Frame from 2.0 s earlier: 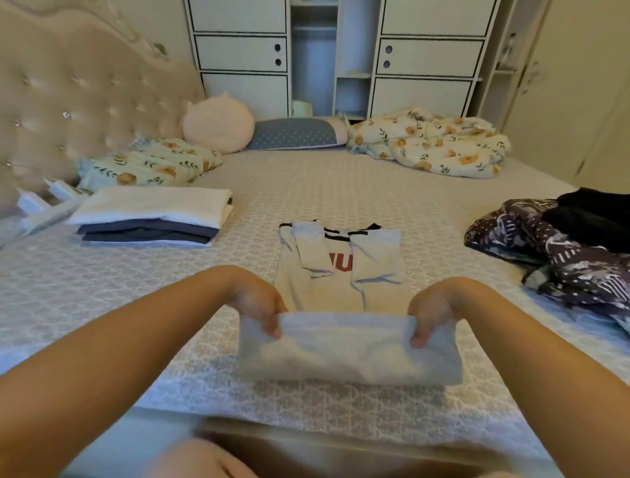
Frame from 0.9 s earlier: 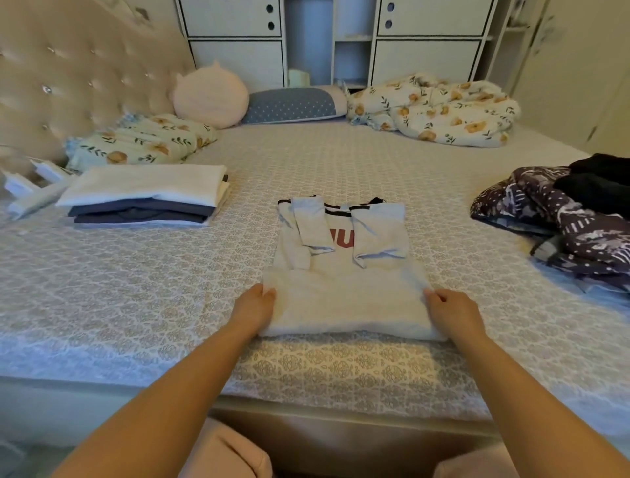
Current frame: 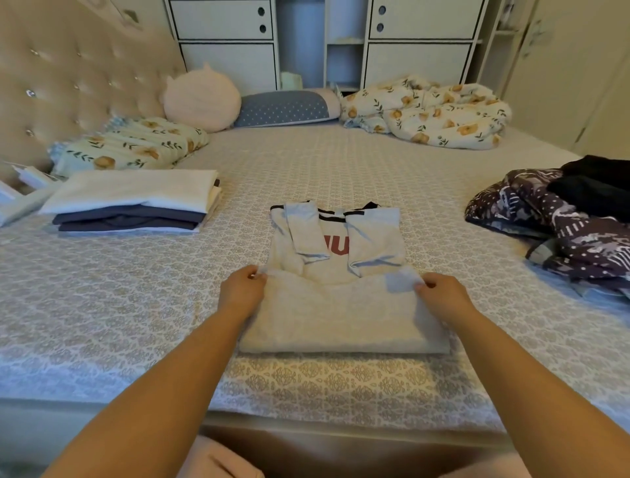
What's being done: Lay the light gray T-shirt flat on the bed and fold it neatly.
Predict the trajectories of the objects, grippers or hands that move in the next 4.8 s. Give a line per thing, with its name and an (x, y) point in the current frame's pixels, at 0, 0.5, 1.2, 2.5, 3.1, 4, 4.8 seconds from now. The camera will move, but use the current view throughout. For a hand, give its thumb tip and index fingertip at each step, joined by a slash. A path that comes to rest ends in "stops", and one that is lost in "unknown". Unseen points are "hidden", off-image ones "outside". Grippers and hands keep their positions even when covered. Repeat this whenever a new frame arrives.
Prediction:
light gray T-shirt: (343, 284) (340, 283) (340, 281) (347, 292) (346, 295) stops
left hand: (262, 271)/(266, 272) (314, 305)/(306, 281) (266, 332)/(274, 310) (263, 297)/(251, 295) (253, 301)/(249, 319) (265, 273)/(257, 288) (323, 322)/(308, 286)
right hand: (417, 285)/(417, 296) (365, 305)/(374, 279) (422, 331)/(407, 311) (431, 298)/(444, 303) (430, 305)/(436, 325) (423, 282)/(427, 298) (372, 310)/(385, 283)

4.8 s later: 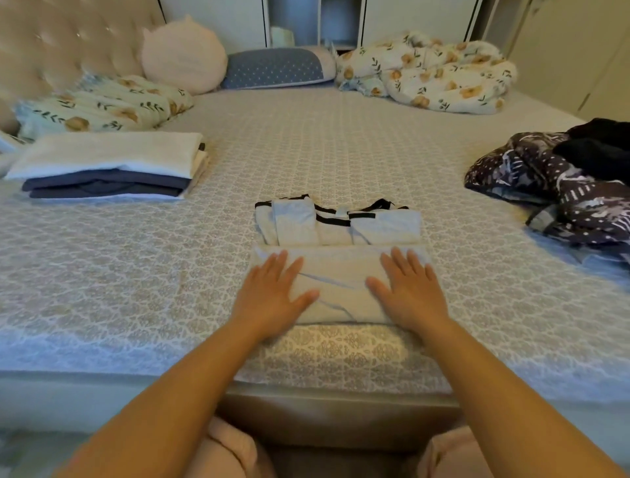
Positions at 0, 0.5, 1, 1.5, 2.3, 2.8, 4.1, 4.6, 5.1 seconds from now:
light gray T-shirt: (341, 268) (341, 276) (344, 223) (337, 223) (339, 218) (350, 215) (336, 226) (251, 216) (92, 135)
left hand: (317, 291)/(301, 255) (271, 302)/(276, 270) (253, 205)/(256, 210) (258, 223)/(254, 227) (253, 216)/(250, 223) (282, 211)/(279, 201) (276, 229)/(237, 228) (177, 211)/(172, 224) (14, 124)/(0, 133)
right hand: (368, 279)/(381, 252) (397, 310)/(385, 275) (429, 203)/(431, 207) (410, 230)/(411, 246) (408, 204)/(411, 213) (403, 212)/(422, 227) (390, 224)/(417, 221) (333, 192)/(346, 198) (181, 119)/(199, 125)

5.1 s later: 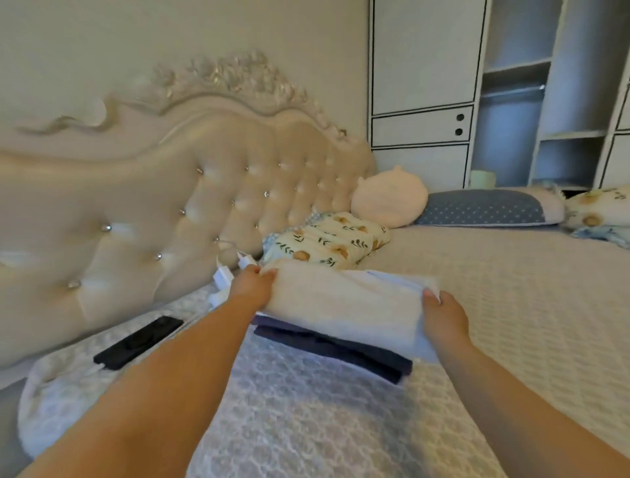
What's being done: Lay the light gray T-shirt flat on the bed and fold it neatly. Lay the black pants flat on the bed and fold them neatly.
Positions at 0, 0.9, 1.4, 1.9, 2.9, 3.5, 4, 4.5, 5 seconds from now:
light gray T-shirt: (346, 306) (330, 296) hidden hidden hidden hidden hidden hidden hidden
left hand: (274, 268)/(260, 270) (324, 295)/(320, 281) outside/(576, 469) unknown
right hand: (428, 286)/(440, 290) (356, 301)/(366, 286) outside unknown

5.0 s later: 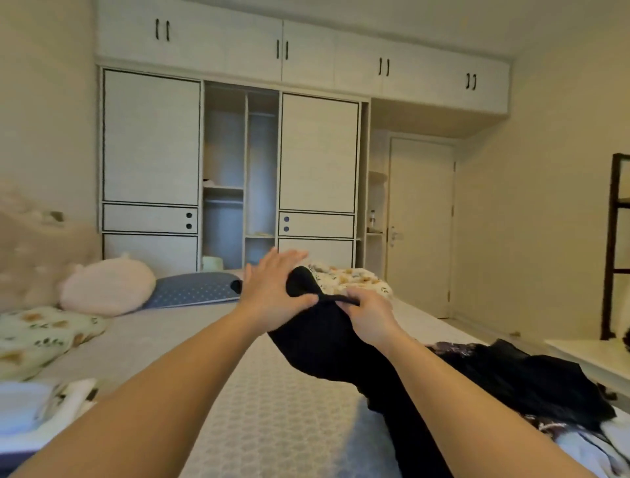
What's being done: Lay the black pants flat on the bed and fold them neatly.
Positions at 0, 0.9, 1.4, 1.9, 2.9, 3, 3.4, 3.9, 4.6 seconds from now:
black pants: (340, 350) (288, 327) (267, 434) (235, 410) (222, 436) (215, 447) (221, 423) (167, 431) (179, 401)
left hand: (315, 293)/(306, 248) (152, 254)/(157, 218) (242, 346)/(247, 347) (163, 287)/(177, 285) (179, 341)/(217, 305) (188, 361)/(215, 335) (172, 310)/(157, 304) (27, 345)/(22, 331) outside
right hand: (338, 300)/(335, 311) (344, 277)/(321, 260) (242, 345)/(246, 350) (239, 351)/(241, 358) (217, 323)/(214, 324) (208, 332)/(206, 334) (261, 378)/(262, 377) (300, 360)/(293, 361) (241, 284)/(222, 280)

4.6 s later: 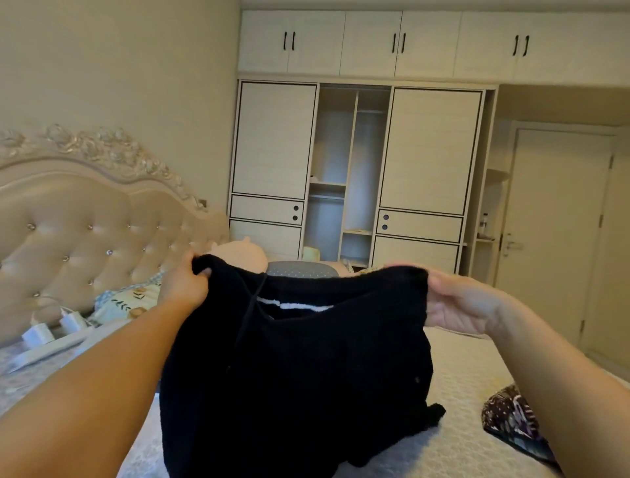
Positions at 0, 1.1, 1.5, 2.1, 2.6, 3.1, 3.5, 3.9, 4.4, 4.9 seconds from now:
black pants: (300, 370) (329, 368) (338, 374) (337, 371) (338, 328) (346, 336) (362, 323) (356, 307) (343, 296) (366, 306)
left hand: (207, 267)/(204, 261) (228, 270)/(236, 271) (238, 289)/(248, 290) (227, 286)/(230, 287) (246, 211)/(237, 197) (290, 221)/(281, 232) (391, 232)/(371, 214) (358, 210)/(356, 205) (331, 194)/(321, 175) (344, 214)/(347, 209)
right hand: (407, 275)/(378, 270) (461, 286)/(454, 294) (455, 329)/(468, 318) (462, 301)/(473, 302) (465, 246)/(469, 245) (419, 226)/(417, 230) (376, 206)/(382, 214) (373, 229)/(390, 217) (392, 249)/(391, 243) (421, 231)/(409, 217)

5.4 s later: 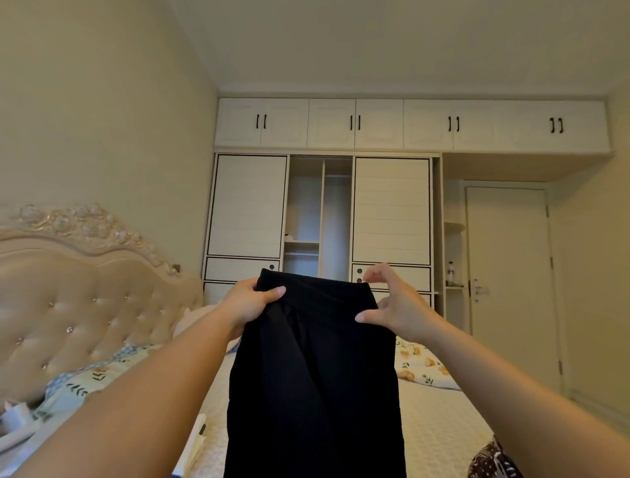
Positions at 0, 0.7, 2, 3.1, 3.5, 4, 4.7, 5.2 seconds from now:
black pants: (315, 379) (293, 393) (318, 402) (334, 435) outside outside outside outside
left hand: (283, 290)/(284, 286) (273, 300)/(274, 298) (281, 290)/(270, 266) (285, 308)/(288, 308) (309, 438)/(301, 418) outside/(286, 461) outside outside
right hand: (353, 317)/(359, 282) (340, 345)/(352, 341) (379, 301)/(397, 306) (364, 320)/(368, 318) (329, 451)/(338, 428) outside/(350, 473) outside outside

